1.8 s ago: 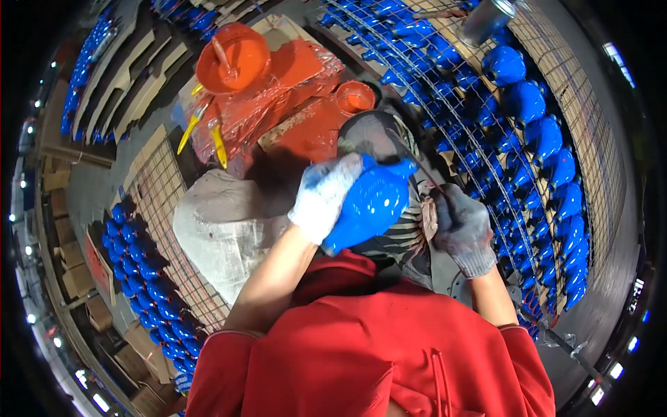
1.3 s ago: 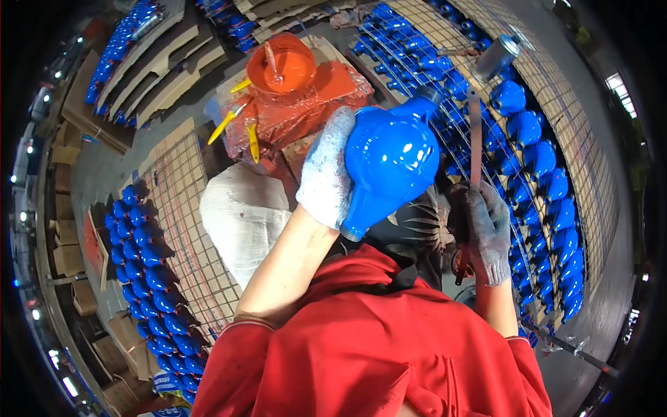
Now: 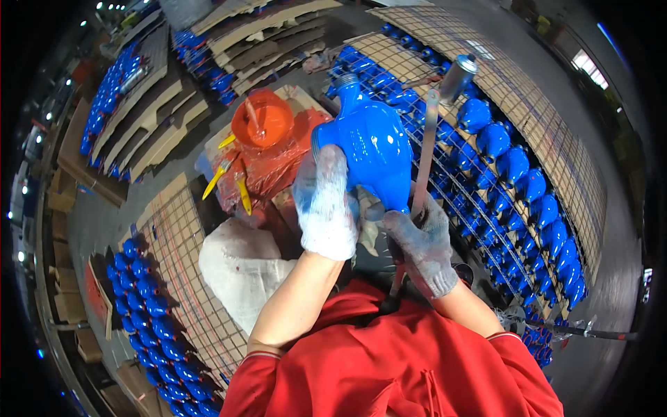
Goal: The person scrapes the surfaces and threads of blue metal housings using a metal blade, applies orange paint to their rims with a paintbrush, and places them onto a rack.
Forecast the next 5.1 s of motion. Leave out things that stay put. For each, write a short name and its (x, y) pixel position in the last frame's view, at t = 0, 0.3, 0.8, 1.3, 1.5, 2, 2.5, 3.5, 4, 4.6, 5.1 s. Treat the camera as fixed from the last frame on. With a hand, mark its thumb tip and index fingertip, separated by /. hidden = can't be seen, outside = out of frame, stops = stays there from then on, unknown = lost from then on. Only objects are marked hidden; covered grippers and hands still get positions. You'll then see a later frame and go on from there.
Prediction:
blue metal housing: (370, 146) (379, 177) (375, 227) (361, 228) (361, 228) (358, 227) (364, 227) (370, 227) (368, 236) (367, 242) (338, 211)
flat metal blade: (424, 167) (453, 159) (394, 163) (402, 188) (396, 187) (394, 186) (392, 188) (440, 200) (459, 196) (442, 209) (490, 225)
left hand: (322, 147)/(340, 128) (301, 155)/(341, 158) (358, 194)/(388, 202) (344, 198)/(355, 199) (344, 197)/(356, 198) (341, 198)/(354, 197) (344, 200)/(355, 199) (351, 195)/(359, 194) (336, 196)/(345, 194) (334, 208)/(340, 201) (340, 183)/(338, 190)
right hand: (376, 218)/(385, 184) (428, 195)/(422, 171) (414, 215)/(397, 187) (421, 211)/(415, 205) (417, 210)/(414, 203) (412, 202)/(412, 199) (410, 212)/(412, 213) (448, 218)/(441, 215) (461, 226)/(450, 219) (453, 236)/(439, 230) (488, 245)/(477, 244)

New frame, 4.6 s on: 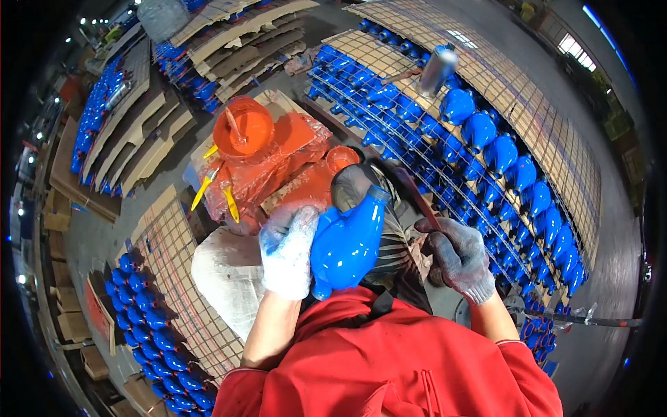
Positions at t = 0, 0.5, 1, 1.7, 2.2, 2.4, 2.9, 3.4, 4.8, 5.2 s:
blue metal housing: (346, 246) (317, 216) (317, 222) (304, 227) (330, 230) (354, 242) (350, 245) (324, 240) (264, 259) (153, 258)
flat metal blade: (423, 206) (479, 218) (552, 295) (537, 325) (530, 330) hidden hidden hidden hidden hidden
left hand: (310, 214)/(316, 206) (318, 187)/(316, 195) (314, 207)/(342, 203) (299, 213)/(332, 200) (322, 212)/(358, 203) (342, 218)/(377, 206) (354, 245)/(377, 226) (362, 240)/(367, 223) (257, 295)/(249, 218) (132, 256)/(146, 217)
right hand: (436, 234)/(421, 228) (478, 238)/(466, 238) (546, 298)/(544, 295) (529, 321)/(529, 319) (533, 330)/(529, 333) (529, 322)/(525, 324) (524, 318)/(523, 316) (461, 278)/(453, 261) (343, 171)/(336, 152) (268, 215)/(261, 202)

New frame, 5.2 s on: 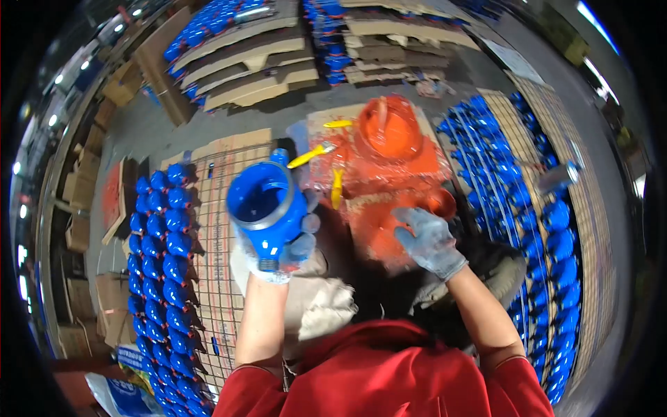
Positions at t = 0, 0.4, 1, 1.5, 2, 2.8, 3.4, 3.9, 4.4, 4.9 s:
blue metal housing: (267, 208) (257, 188) (283, 191) (309, 194) (310, 186) (360, 214) (419, 276) (394, 241) (388, 259) (398, 274)
yellow-handled paintbrush: (337, 182) (337, 182) (334, 156) (371, 162) (412, 131) (471, 175) (512, 235) (485, 278) (471, 319) (494, 260)
left hand: (235, 190)/(285, 160) (219, 183)/(258, 162) (256, 177)/(282, 167) (259, 184)/(312, 172) (284, 171)/(321, 160) (375, 248)/(341, 193) (415, 308)/(406, 261) (422, 275)/(381, 223) (346, 238)/(395, 240) (394, 244)/(423, 248)
right hand: (399, 230)/(398, 214) (348, 204)/(338, 174) (330, 157)/(333, 149) (364, 165)/(361, 160) (402, 132)/(405, 131) (476, 173)/(467, 163) (497, 242)/(497, 218) (466, 296)/(480, 270) (465, 329)/(465, 323) (496, 273)/(502, 263)

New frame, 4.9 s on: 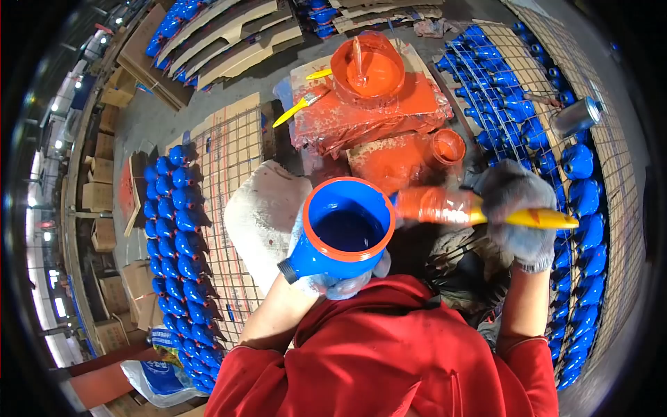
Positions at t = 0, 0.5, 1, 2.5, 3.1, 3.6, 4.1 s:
blue metal housing: (342, 229) (376, 230) (375, 230) (390, 196) (390, 212) (377, 236) (390, 244)
yellow-handled paintbrush: (482, 213) (457, 159) (459, 179) (482, 148) (444, 146) (479, 200) (503, 224)
left hand: (328, 193)/(380, 196) (378, 263)/(380, 205) (375, 257)/(384, 203) (398, 208)/(382, 171) (397, 236)/(391, 180) (332, 189)/(398, 193) (376, 259)/(395, 193)
right hand: (483, 231)/(491, 217) (442, 164)/(445, 158) (432, 192)/(432, 185) (467, 151)/(466, 146) (435, 177)/(423, 160) (471, 211)/(478, 199) (495, 247)/(504, 230)

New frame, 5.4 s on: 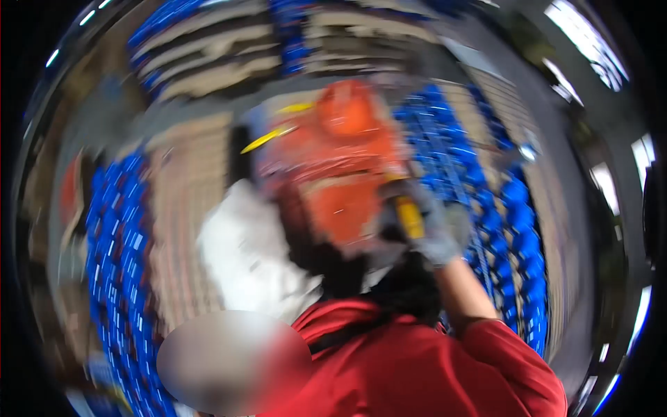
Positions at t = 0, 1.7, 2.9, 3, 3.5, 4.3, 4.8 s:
yellow-handled paintbrush: (404, 206) (529, 198) (450, 177) (444, 172) (407, 126) (395, 127) (449, 160)
blue metal housing: (514, 193) (410, 253) (340, 178) (336, 174) (288, 175) (306, 177) (346, 220)
left hand: (189, 390)/(173, 391) (428, 220)/(444, 230) (333, 162)/(346, 149) (320, 154)/(336, 147) (256, 150)/(309, 144) (293, 157)/(303, 147) (374, 244)/(348, 185)
right hand: (394, 214)/(392, 194) (512, 222)/(516, 200) (448, 182)/(441, 170) (444, 172)/(435, 164) (406, 121)/(401, 119) (388, 121)/(387, 123) (448, 154)/(443, 148)

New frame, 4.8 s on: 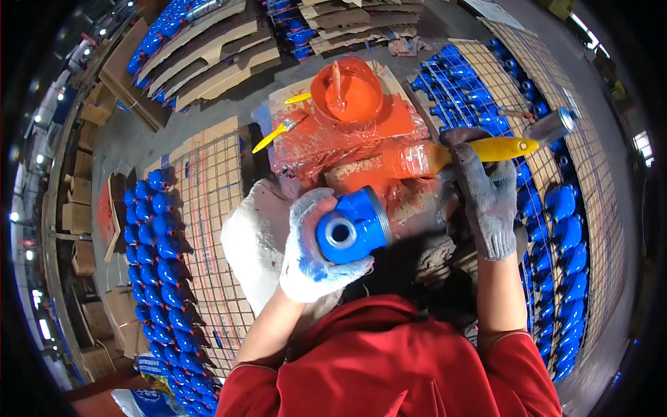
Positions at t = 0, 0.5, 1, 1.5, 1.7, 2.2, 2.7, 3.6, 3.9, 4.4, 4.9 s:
yellow-handled paintbrush: (456, 155) (470, 208) (433, 262) (457, 309) (473, 281) (470, 202) (423, 185) (435, 207) (455, 181) (457, 166) (426, 182)
blue metal housing: (350, 226) (383, 249) (337, 217) (340, 256) (335, 275) (355, 250) (370, 265) (336, 282) (375, 258) (389, 234) (380, 237)
left hand: (367, 264)/(328, 201) (388, 283)/(370, 232) (364, 242)/(333, 197) (313, 231)/(372, 239) (332, 246)/(391, 262) (338, 243)/(342, 214) (370, 290)/(381, 243) (328, 245)/(390, 236) (325, 226)/(366, 219) (399, 246)/(383, 204) (389, 255)/(377, 212)
right hand: (453, 148)/(447, 138) (448, 222)/(454, 187) (423, 282)/(427, 263) (458, 337)/(450, 337) (468, 310)/(477, 301) (455, 215)/(454, 190) (413, 211)/(410, 196) (451, 220)/(453, 199) (463, 186)/(457, 168) (445, 165)/(444, 170) (415, 211)/(406, 196)

